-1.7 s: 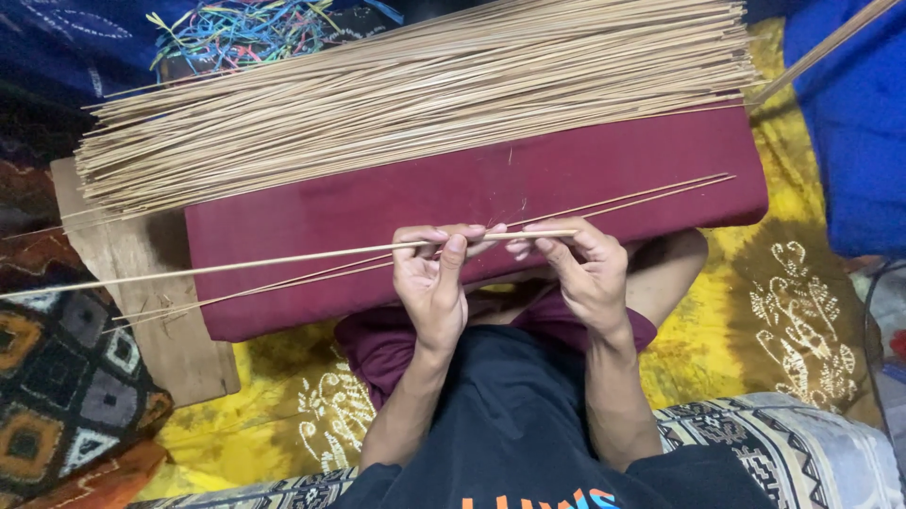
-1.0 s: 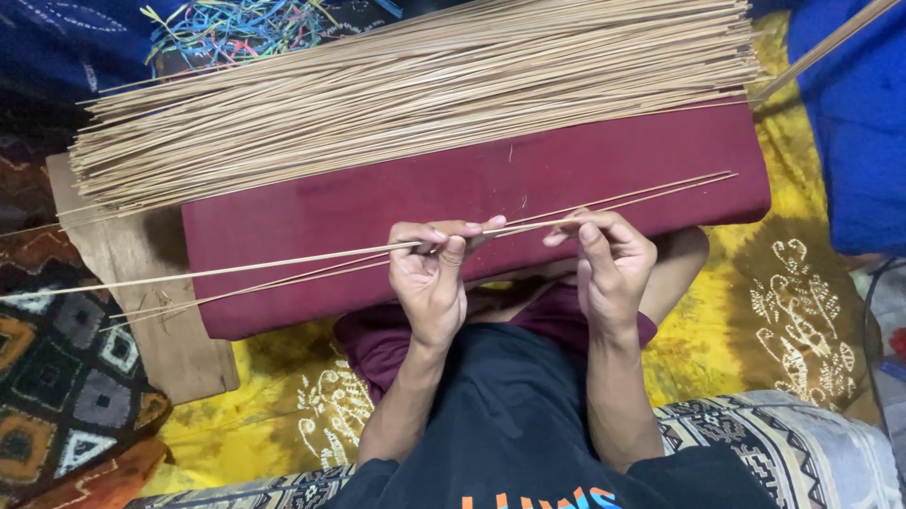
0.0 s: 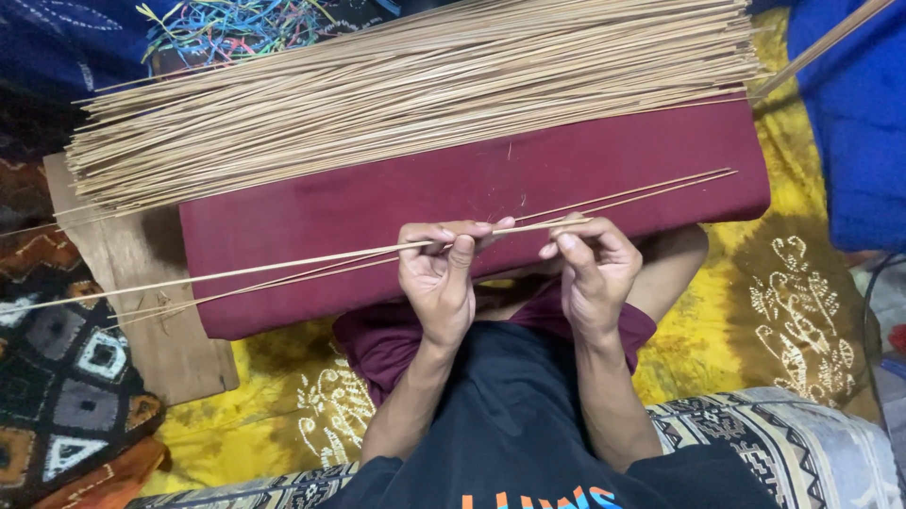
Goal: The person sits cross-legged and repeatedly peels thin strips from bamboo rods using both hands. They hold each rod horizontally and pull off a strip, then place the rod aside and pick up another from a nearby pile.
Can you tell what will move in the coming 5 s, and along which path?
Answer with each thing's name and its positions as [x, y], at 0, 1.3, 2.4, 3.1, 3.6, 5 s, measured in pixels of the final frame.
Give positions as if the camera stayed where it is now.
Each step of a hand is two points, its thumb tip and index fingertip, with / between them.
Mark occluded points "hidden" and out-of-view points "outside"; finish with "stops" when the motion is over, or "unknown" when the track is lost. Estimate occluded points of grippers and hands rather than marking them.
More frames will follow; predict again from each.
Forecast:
right hand: [558, 237]/[559, 233] [589, 241]/[571, 235] [576, 221]/[571, 212] [576, 212]/[571, 215] [556, 226]/[554, 231] [568, 227]/[559, 228]

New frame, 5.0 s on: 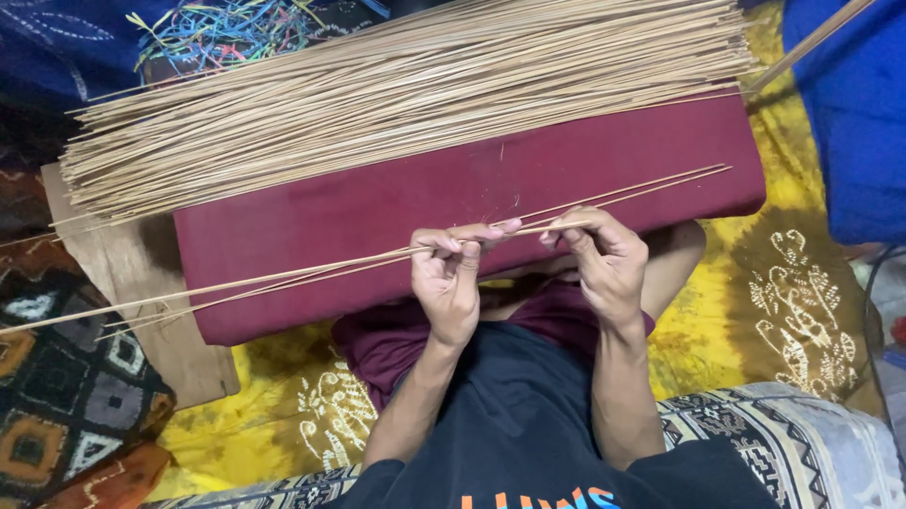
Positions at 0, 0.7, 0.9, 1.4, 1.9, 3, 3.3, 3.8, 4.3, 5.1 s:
thin bamboo rod: [294, 273] [296, 279] [297, 277] [295, 276] [296, 271] [408, 252] [358, 282] stops
thin bamboo rod: hidden hidden hidden hidden hidden hidden hidden [471, 120] [521, 202] [624, 227]
left hand: [472, 238]/[458, 249] [473, 234]/[462, 249] [477, 236]/[463, 250] [473, 237]/[459, 251] [468, 233]/[456, 241] [358, 253]/[367, 289] [370, 222]/[376, 238] [384, 166]/[388, 158] [398, 199]/[435, 218] [370, 235]/[395, 228]
right hand: [563, 224]/[554, 225] [583, 207]/[578, 207] [592, 216]/[584, 215] [597, 221]/[583, 225] [583, 228]/[573, 194] [699, 172]/[734, 151] [590, 138]/[590, 121] [520, 112]/[516, 108] [550, 191]/[539, 177] [554, 220]/[536, 223]

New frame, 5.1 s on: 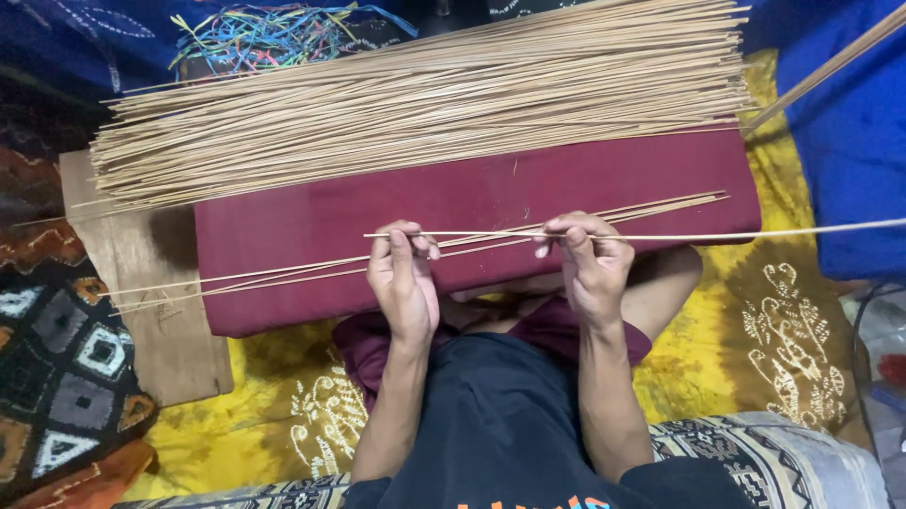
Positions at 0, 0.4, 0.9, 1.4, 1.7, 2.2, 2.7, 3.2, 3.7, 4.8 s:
thin bamboo rod: [637, 238] [624, 269] [663, 231] [669, 237] [664, 241] [662, 245] [662, 242] [663, 244] [654, 252] [636, 249]
left hand: [393, 231]/[416, 227] [363, 237]/[385, 231] [461, 249]/[468, 244] [466, 248]/[476, 250] [458, 260]/[466, 258] [447, 248]/[456, 248] [429, 259]/[455, 235] [451, 259]/[451, 229] [471, 259]/[484, 259] [450, 254]/[471, 255]
right hand: [570, 228]/[551, 230] [526, 250]/[514, 252] [588, 224]/[567, 238] [597, 229]/[580, 244] [590, 236]/[573, 248] [589, 238]/[570, 249] [586, 233]/[566, 243] [587, 235]/[567, 245] [562, 249]/[545, 257] [590, 242]/[554, 252]

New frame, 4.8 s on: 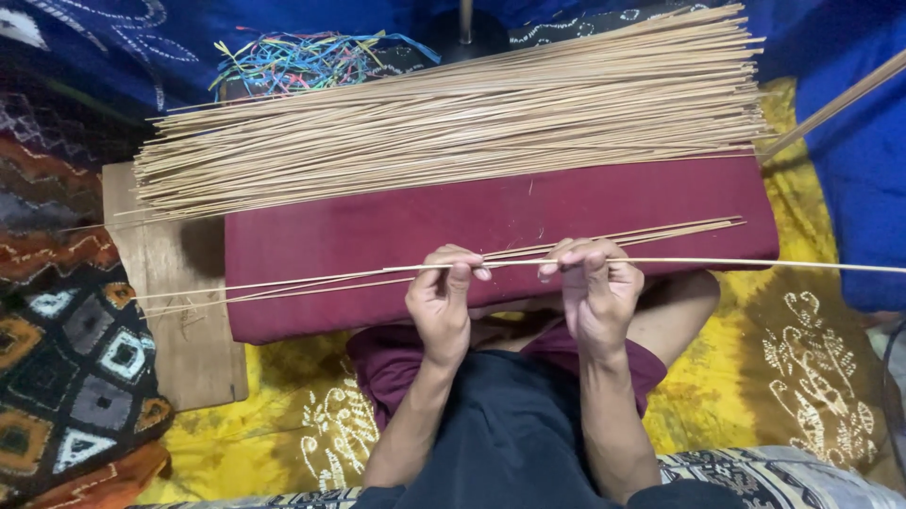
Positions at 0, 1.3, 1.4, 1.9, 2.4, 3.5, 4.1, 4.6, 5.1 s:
thin bamboo rod: [646, 260] [618, 261] [620, 263] [611, 262] [615, 258] [609, 272] [612, 272] [614, 267] [616, 277]
left hand: [461, 260]/[482, 262] [473, 260]/[479, 267] [455, 257]/[475, 259] [506, 262]/[488, 265] [457, 278]/[503, 266] [478, 260]/[492, 261] [460, 270]/[503, 271] [531, 285]/[513, 255] [525, 270]/[525, 268]
right hand: [599, 252]/[564, 262] [564, 256]/[546, 260] [558, 256]/[542, 262] [566, 254]/[545, 261] [592, 251]/[569, 262] [586, 263]/[565, 271] [588, 266]/[565, 273] [601, 263]/[573, 271] [599, 274]/[572, 277]

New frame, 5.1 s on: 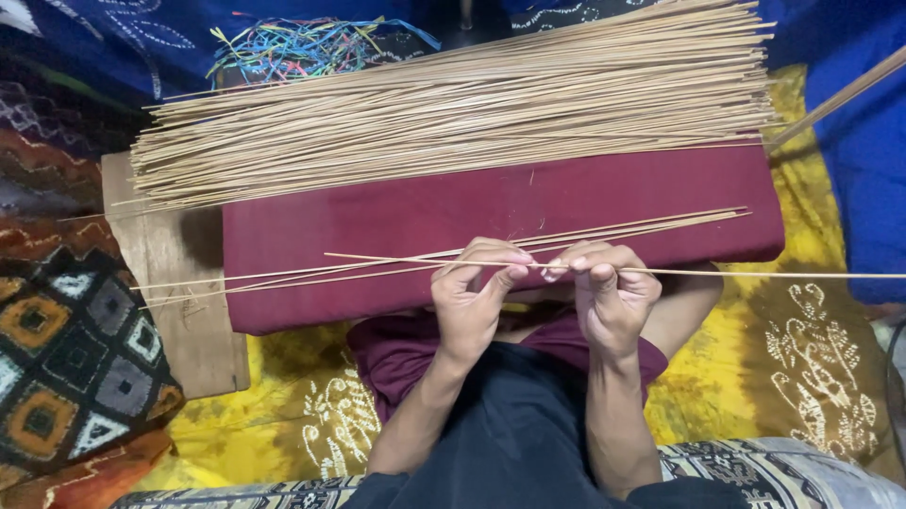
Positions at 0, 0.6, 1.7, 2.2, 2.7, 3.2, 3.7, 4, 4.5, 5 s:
thin bamboo rod: [620, 270] [627, 263] [624, 253] [625, 270] [630, 276] [633, 255] [619, 261] stops
left hand: [528, 263]/[528, 261] [523, 259]/[525, 259] [510, 257]/[520, 257] [494, 255]/[503, 265] [472, 245]/[482, 254] [455, 222]/[455, 199] [507, 254]/[520, 264] [483, 249]/[494, 228] [486, 248]/[495, 262] [498, 254]/[498, 274]
right hand: [603, 267]/[576, 270] [619, 258]/[591, 264] [609, 246]/[583, 253] [594, 262]/[573, 265] [580, 259]/[560, 262] [609, 239]/[586, 243] [605, 253]/[584, 260] [623, 255]/[600, 260] [619, 254]/[597, 259] [612, 256]/[591, 261]

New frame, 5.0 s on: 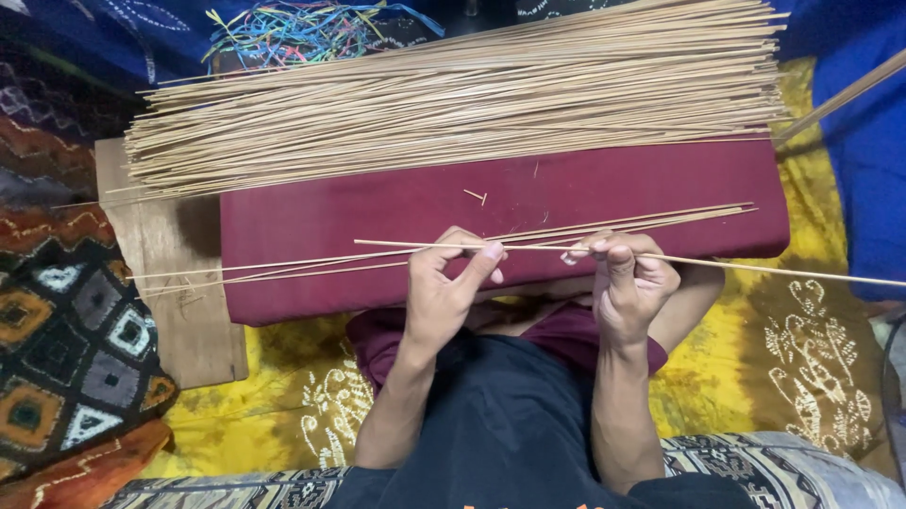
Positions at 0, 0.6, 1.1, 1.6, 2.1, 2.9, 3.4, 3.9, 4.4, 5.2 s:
thin bamboo rod: [634, 254] [634, 252] [635, 249] [632, 260] [628, 263] [629, 260] [628, 251] [624, 237] [617, 243] [596, 255]
left hand: [504, 245]/[503, 266] [482, 241]/[491, 212] [470, 237]/[484, 233] [459, 236]/[461, 243] [513, 255]/[476, 240] [531, 276]/[491, 243] [492, 239]/[500, 240] [492, 240]/[500, 243] [478, 237]/[489, 242] [495, 244]/[478, 247]
right hand: [619, 249]/[598, 253] [618, 243]/[599, 251] [616, 240]/[594, 248] [610, 253]/[588, 257] [609, 255]/[587, 259] [616, 253]/[593, 259] [604, 242]/[586, 250] [521, 247]/[513, 246] [593, 237]/[570, 242] [562, 260]/[560, 256]

